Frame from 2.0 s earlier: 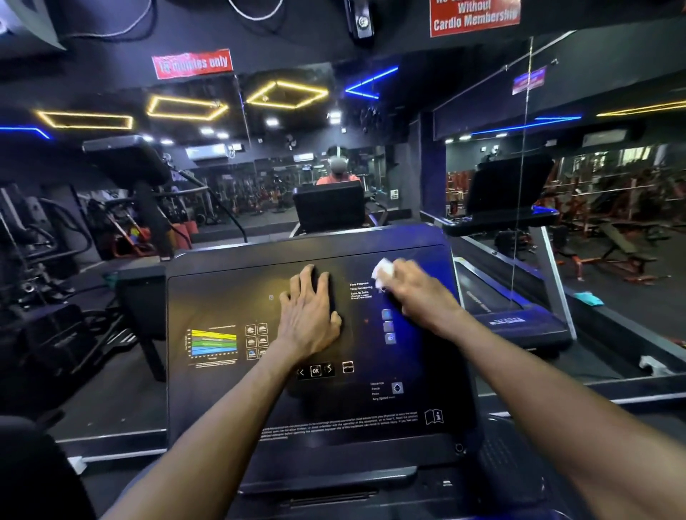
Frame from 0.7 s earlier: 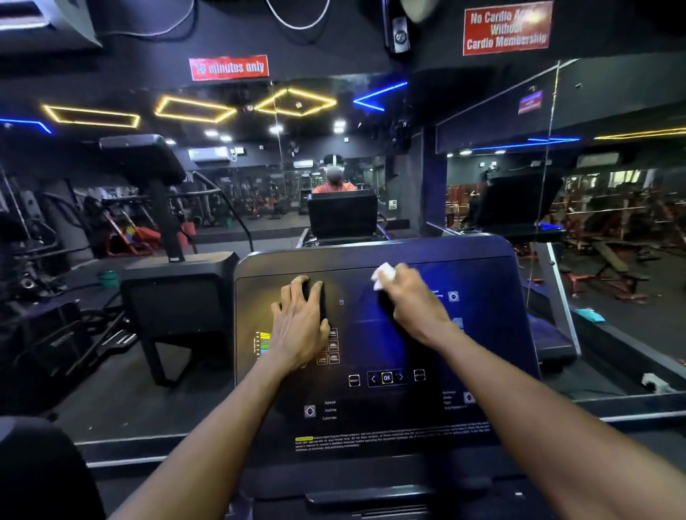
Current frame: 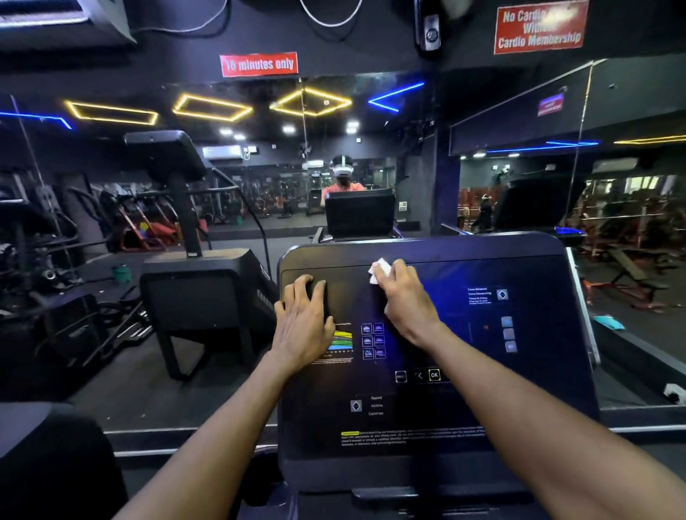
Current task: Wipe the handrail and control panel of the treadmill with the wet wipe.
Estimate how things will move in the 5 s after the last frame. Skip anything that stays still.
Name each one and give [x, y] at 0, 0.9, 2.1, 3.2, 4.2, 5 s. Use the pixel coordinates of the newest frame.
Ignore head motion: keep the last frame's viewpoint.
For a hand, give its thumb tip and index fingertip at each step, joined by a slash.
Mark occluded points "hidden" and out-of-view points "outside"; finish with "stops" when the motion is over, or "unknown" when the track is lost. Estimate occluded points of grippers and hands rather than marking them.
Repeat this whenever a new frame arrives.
white wet wipe: [379, 269] [299, 290] [277, 258] [403, 243] [498, 231] [552, 244]
left hand: [332, 318]/[320, 283] [270, 320]/[279, 291] [276, 282]/[279, 282] [357, 242]/[348, 251] [439, 237]/[427, 246] [530, 240]/[506, 239]
right hand: [395, 296]/[374, 268] [313, 300]/[292, 282] [283, 270]/[278, 250] [415, 261]/[411, 239] [507, 252]/[503, 238] [565, 243]/[557, 250]

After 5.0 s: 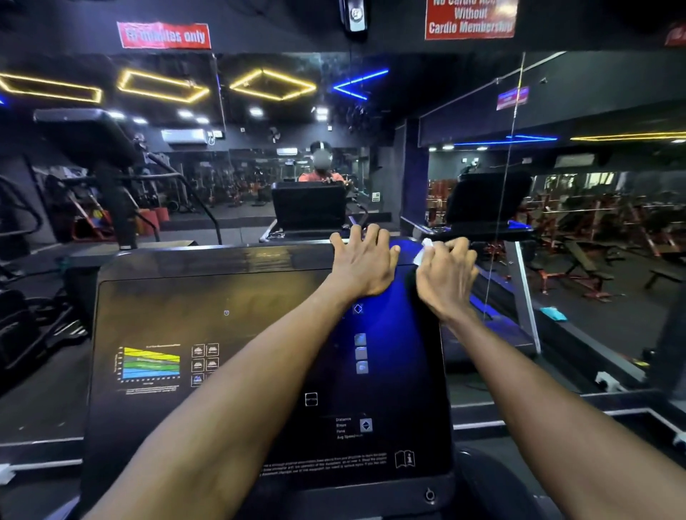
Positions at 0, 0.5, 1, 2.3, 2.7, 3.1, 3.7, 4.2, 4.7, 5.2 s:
white wet wipe: [423, 251] [429, 251] hidden [463, 437] [454, 487] [440, 391] [430, 263] [375, 257] [320, 252] [265, 247]
left hand: [394, 247]/[377, 245] [394, 249]/[375, 243] [395, 251]/[381, 238] [435, 358]/[437, 347] [436, 378]/[443, 359] [417, 349]/[437, 324] [374, 272]/[386, 253] [333, 247]/[326, 250] [307, 250]/[309, 241] [219, 249]/[225, 252]
right hand: [433, 250]/[431, 257] [421, 240]/[427, 255] [437, 283]/[433, 296] [463, 421]/[450, 433] [478, 463]/[451, 453] [459, 375]/[442, 388] [419, 246]/[431, 262] [366, 224]/[384, 247] [326, 237]/[350, 254] [249, 244]/[285, 257]

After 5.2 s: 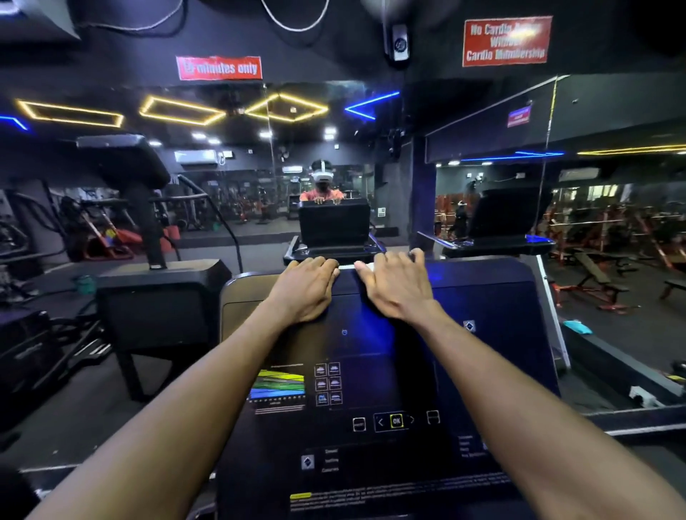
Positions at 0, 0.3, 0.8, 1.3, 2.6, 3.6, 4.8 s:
white wet wipe: [371, 267] [347, 268] [278, 273] [222, 283] [233, 315] [232, 431] outside
left hand: [336, 270]/[330, 273] [293, 276]/[296, 267] [267, 293]/[257, 266] [208, 292]/[219, 282] [217, 311]/[240, 319] [221, 426]/[234, 434] outside
right hand: [361, 265]/[385, 277] [336, 266]/[362, 280] [266, 270]/[294, 277] [215, 280]/[234, 279] [230, 286]/[238, 286] [233, 399]/[227, 348] [306, 511]/[298, 510]

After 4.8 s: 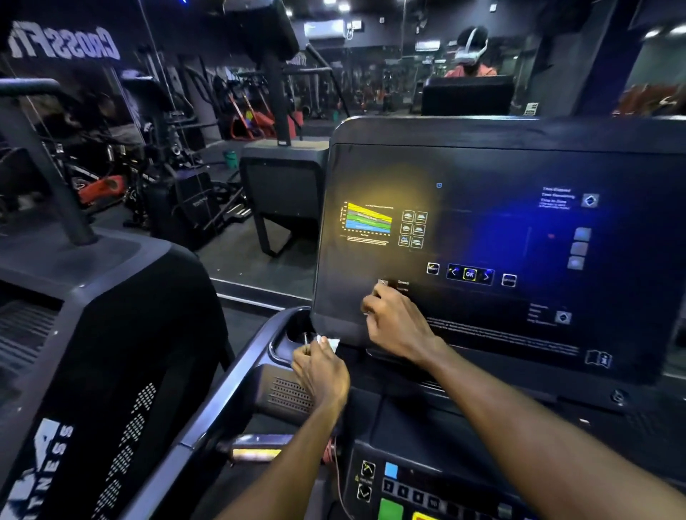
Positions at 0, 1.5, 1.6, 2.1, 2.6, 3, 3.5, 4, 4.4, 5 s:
white wet wipe: [329, 344] [640, 518] outside outside [576, 495] [681, 473] [663, 437] [622, 418] [632, 409] [626, 374]
left hand: [319, 340]/[323, 346] [566, 457]/[573, 465] [580, 460]/[584, 470] [588, 446]/[594, 459] [606, 437]/[611, 445] [618, 435]/[624, 446] [618, 433]/[615, 438] [625, 436]/[620, 436] [652, 450]/[636, 436] [651, 494]/[639, 477]
right hand: [375, 315]/[370, 314] outside outside outside [585, 477]/[578, 478] outside outside/[678, 466] [642, 434]/[633, 434] [661, 436]/[653, 433] [654, 396]/[638, 392]

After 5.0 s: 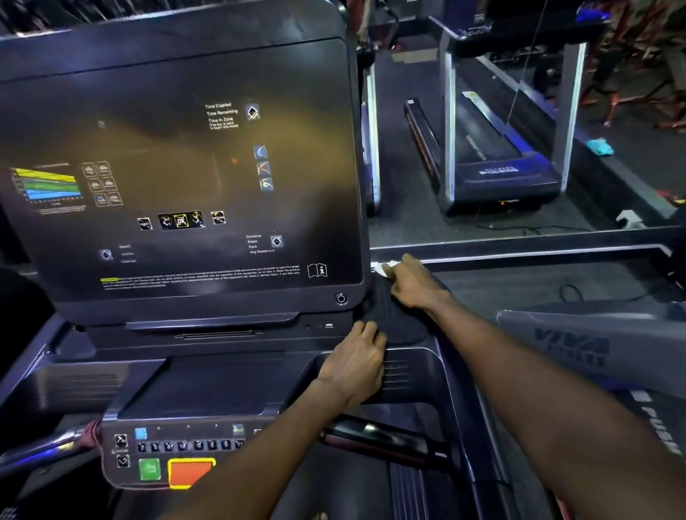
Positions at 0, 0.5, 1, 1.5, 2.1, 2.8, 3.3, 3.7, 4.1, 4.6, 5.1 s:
white wet wipe: [384, 268] [400, 276] [421, 276] [427, 277] [437, 295] [445, 338] [441, 322] [442, 326] [447, 354] [460, 398] [468, 429]
left hand: [378, 365]/[374, 354] [383, 342]/[377, 335] [390, 330]/[385, 321] [402, 324]/[395, 316] [403, 325]/[399, 316] [401, 331]/[401, 320] [405, 333]/[401, 321] [404, 340]/[401, 322] [405, 329]/[401, 316] [410, 332]/[408, 316] [465, 398]/[461, 378]
right hand: [401, 281]/[395, 280] [416, 294]/[398, 274] [437, 301]/[420, 272] [414, 295]/[423, 273] [417, 312]/[433, 290] [420, 356]/[440, 327] [408, 336]/[441, 316] [405, 345]/[440, 316] [411, 366]/[445, 340] [423, 408]/[462, 382] [439, 444]/[473, 419]

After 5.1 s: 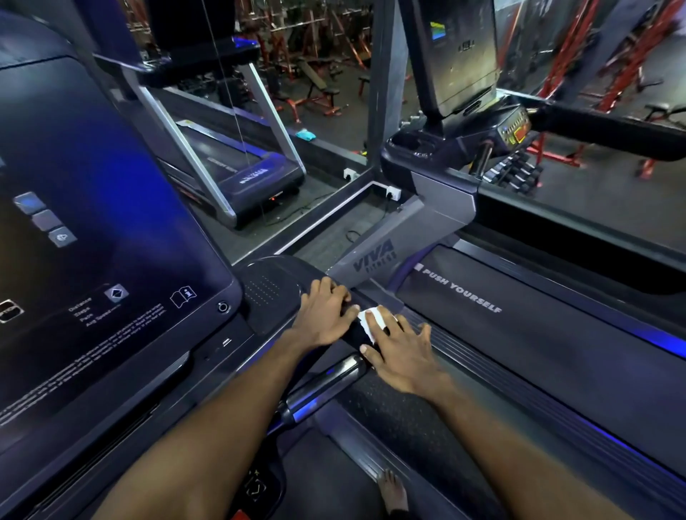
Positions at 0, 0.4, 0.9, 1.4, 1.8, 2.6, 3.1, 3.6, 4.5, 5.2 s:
white wet wipe: [371, 322] [348, 302] [370, 321] [386, 334] [380, 330] [395, 344] [391, 356] [402, 368] [469, 384] [457, 391]
left hand: [356, 306]/[345, 300] [322, 299]/[334, 292] [342, 292]/[342, 294] [378, 316]/[374, 307] [359, 312]/[373, 309] [379, 314]/[394, 317] [386, 315]/[396, 324] [386, 315]/[396, 322] [413, 327]/[423, 336] [437, 346]/[447, 353]
right hand: [364, 345]/[368, 315] [336, 313]/[362, 304] [356, 334]/[386, 313] [374, 349]/[400, 321] [368, 328]/[397, 320] [380, 346]/[415, 330] [375, 364]/[408, 334] [393, 376]/[423, 345] [453, 384]/[491, 382] [437, 403]/[480, 377]

